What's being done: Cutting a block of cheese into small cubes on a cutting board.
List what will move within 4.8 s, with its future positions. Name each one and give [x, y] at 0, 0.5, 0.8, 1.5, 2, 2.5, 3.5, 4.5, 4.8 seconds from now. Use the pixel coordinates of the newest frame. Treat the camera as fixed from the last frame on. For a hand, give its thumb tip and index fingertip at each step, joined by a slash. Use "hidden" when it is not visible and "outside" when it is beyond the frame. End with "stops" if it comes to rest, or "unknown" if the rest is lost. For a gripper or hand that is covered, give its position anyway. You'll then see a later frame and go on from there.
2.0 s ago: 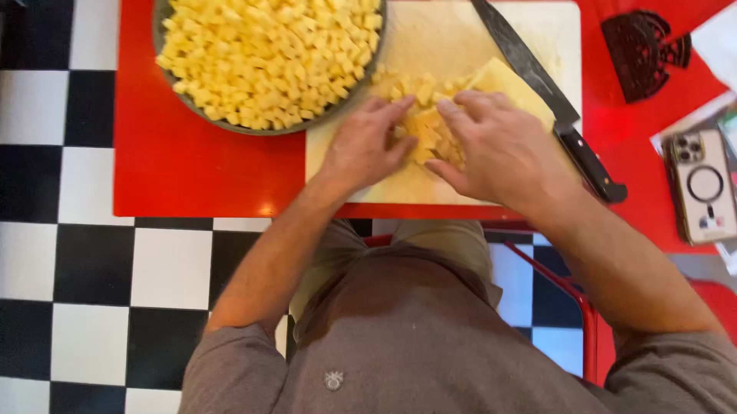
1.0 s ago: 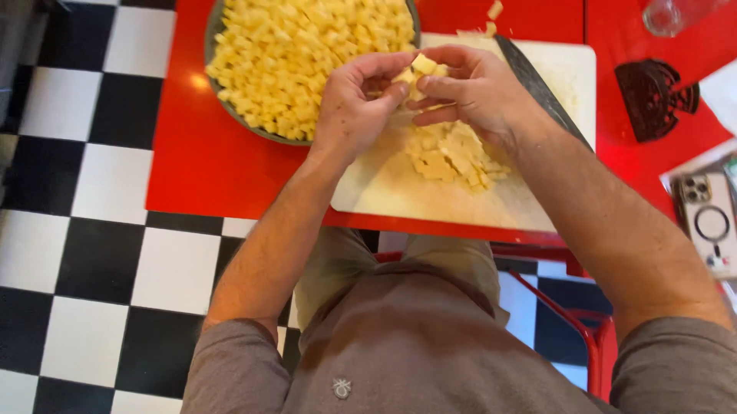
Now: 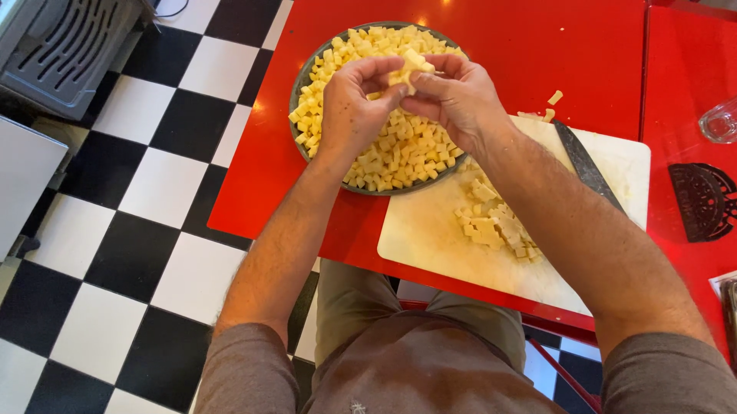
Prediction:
clump of cheese cubes: [410, 69] [415, 61] [407, 67] [402, 78] [410, 77] [413, 77] [396, 78] hidden hidden
left hand: [406, 88]/[400, 61] [404, 89]/[394, 70] [402, 92]/[386, 65] [399, 91]/[397, 41] [409, 96]/[404, 70] [394, 92]/[399, 70] [392, 87]/[388, 62] [446, 213]/[451, 199] [446, 183]/[445, 170]
right hand: [418, 74]/[422, 61] [417, 64]/[425, 59] [412, 72]/[421, 62] [409, 88]/[411, 72] [410, 82]/[418, 71] [414, 79]/[421, 69] [407, 81]/[406, 74] [466, 197]/[469, 160] [461, 183]/[456, 173]

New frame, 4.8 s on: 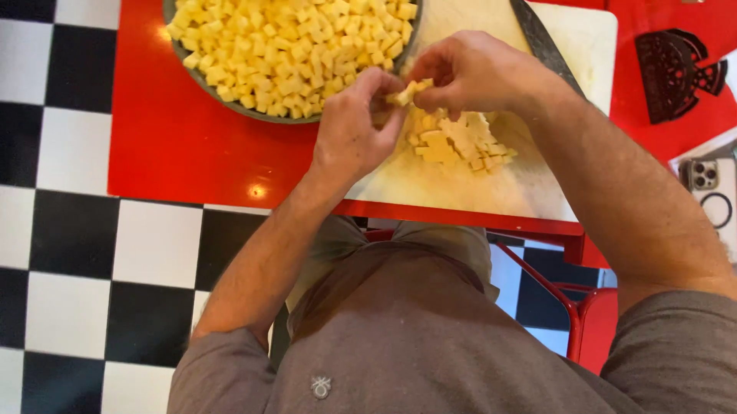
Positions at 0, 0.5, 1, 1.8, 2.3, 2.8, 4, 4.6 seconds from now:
clump of cheese cubes: [407, 93] [343, 37] [322, 32] hidden hidden hidden hidden hidden
small clump of cheese cubes: hidden hidden hidden [410, 75] [390, 69] [366, 62] hidden hidden
clump of cheese cubes: [433, 140] [433, 140] [433, 140] [433, 140] [433, 140] [433, 140] [413, 120] outside
left hand: [403, 105]/[398, 89] [353, 43]/outside [328, 35]/[318, 15] [348, 84]/[339, 72] [354, 124]/[346, 118] [350, 107]/[360, 93] [412, 140]/[403, 116] outside
right hand: [421, 101]/[414, 89] [350, 12]/[360, 5] [342, 28]/[339, 20] [401, 104]/[415, 62] [397, 61]/[403, 53] [375, 67]/[379, 48] [428, 141]/[418, 106] outside

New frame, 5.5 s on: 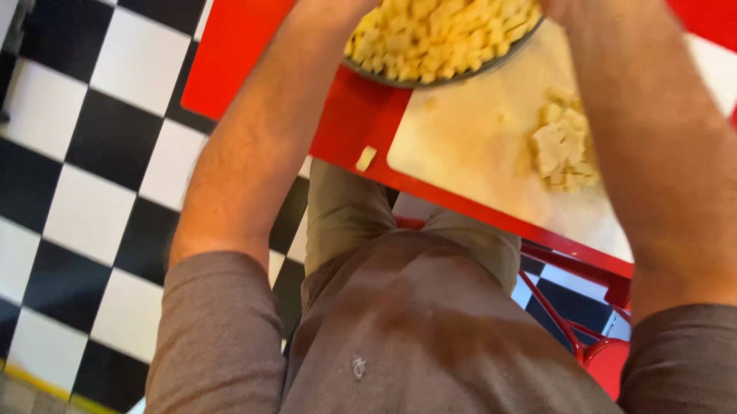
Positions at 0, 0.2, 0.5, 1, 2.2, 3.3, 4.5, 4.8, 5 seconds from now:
small oblong cheese piece: [366, 159] [366, 159] [366, 159] [366, 159] [366, 159] [356, 143] hidden hidden hidden
left hand: [397, 5]/outside outside outside outside outside [367, 166]/[366, 149] [385, 5]/outside [344, 74]/[331, 51] [326, 97]/[322, 85]
right hand: [424, 7]/outside outside outside outside outside [447, 118]/[447, 101] outside [479, 38]/[493, 35] [474, 141]/[476, 117]

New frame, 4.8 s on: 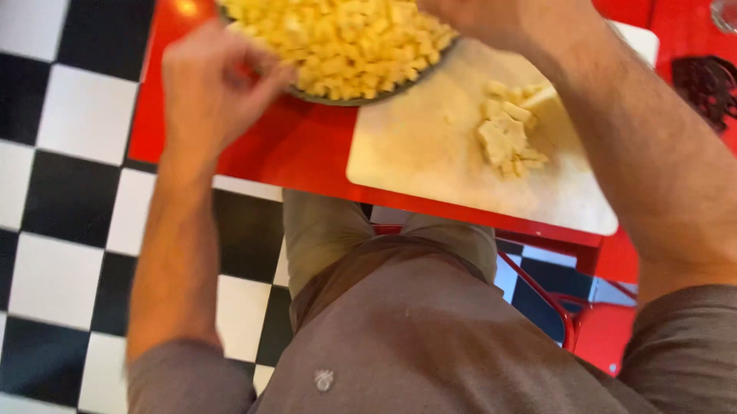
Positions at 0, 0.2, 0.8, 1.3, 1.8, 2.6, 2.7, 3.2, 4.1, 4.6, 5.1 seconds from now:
small clump of cheese cubes: [502, 92] [502, 92] [502, 92] [502, 92] [462, 77] [398, 22] [390, 15] outside hidden hidden hidden
flat clump of cheese cubes: [502, 137] [502, 137] [502, 137] [502, 137] [502, 137] [502, 137] [502, 137] [502, 137] [502, 137] [503, 96] [457, 20]
left hand: [292, 81]/[272, 59] [279, 109]/[271, 97] [391, 109]/[374, 107] [425, 105]/[423, 100] [448, 101]/[445, 93] [390, 21]/[382, 0] [374, 18]/outside [368, 19]/outside [459, 151]/[488, 88] [478, 108]/[472, 87] [422, 17]/[406, 4]
right hand: [432, 14]/[447, 7] [445, 126]/[443, 99] [450, 97]/[451, 92] [483, 67]/[481, 40] [467, 106]/[468, 82] [409, 15]/outside [394, 17]/outside outside [526, 122]/[496, 92] [495, 118]/[480, 85] [442, 25]/[440, 3]

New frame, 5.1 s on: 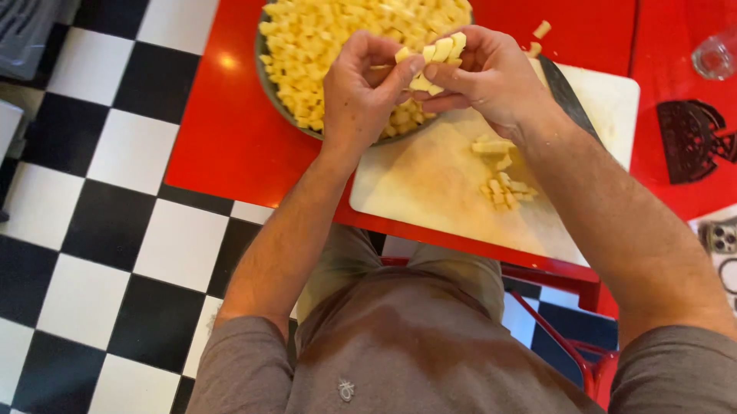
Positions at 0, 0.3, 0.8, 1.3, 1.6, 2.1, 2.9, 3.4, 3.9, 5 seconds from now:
flat clump of cheese cubes: [433, 60] [398, 41] [402, 26] [403, 27] [406, 29] [395, 35] [394, 42] [391, 38] [389, 38] [377, 37]
left hand: [413, 62]/[401, 52] [389, 51]/[393, 14] [397, 58]/[387, 10] [397, 55]/[387, 18] [386, 48]/[386, 30] [395, 55]/[388, 26] [390, 44]/[386, 33] [376, 38]/[374, 20] [381, 50]/[384, 4] [367, 40]/[371, 24]
right hand: [429, 68]/[428, 52] [401, 50]/[401, 25] [401, 29]/[406, 4] [399, 34]/[407, 7] [399, 38]/[407, 10] [398, 44]/[406, 25] [390, 64]/[397, 47] [393, 57]/[392, 38] [397, 38]/[400, 25] [391, 41]/[392, 21]

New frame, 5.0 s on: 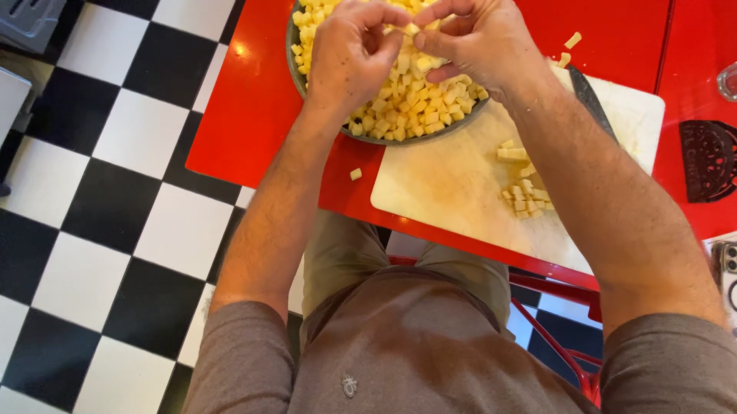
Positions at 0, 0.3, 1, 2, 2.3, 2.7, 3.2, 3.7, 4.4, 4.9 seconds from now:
flat clump of cheese cubes: [411, 31] [418, 29] [421, 6] [409, 11] hidden hidden hidden hidden hidden hidden
strip of cheese cubes: [512, 153] [512, 153] [512, 153] [512, 153] [512, 153] [512, 153] [512, 153] [504, 123] [408, 92] [407, 95]
left hand: [394, 37]/[399, 21] [411, 47]/outside [418, 26]/outside [401, 18]/outside [401, 32]/[382, 14] [366, 184]/[363, 173] [398, 128]/[414, 112] [423, 152]/[431, 137] [399, 102]/[398, 64] [383, 98]/[391, 51]
right hand: [419, 39]/[421, 20] [423, 24]/[424, 13] [427, 13]/outside [420, 13]/outside [418, 39]/[427, 29] [440, 171]/[445, 160] [483, 139]/[478, 116] [477, 147]/[473, 127] [414, 99]/[412, 80] [417, 100]/[411, 75]

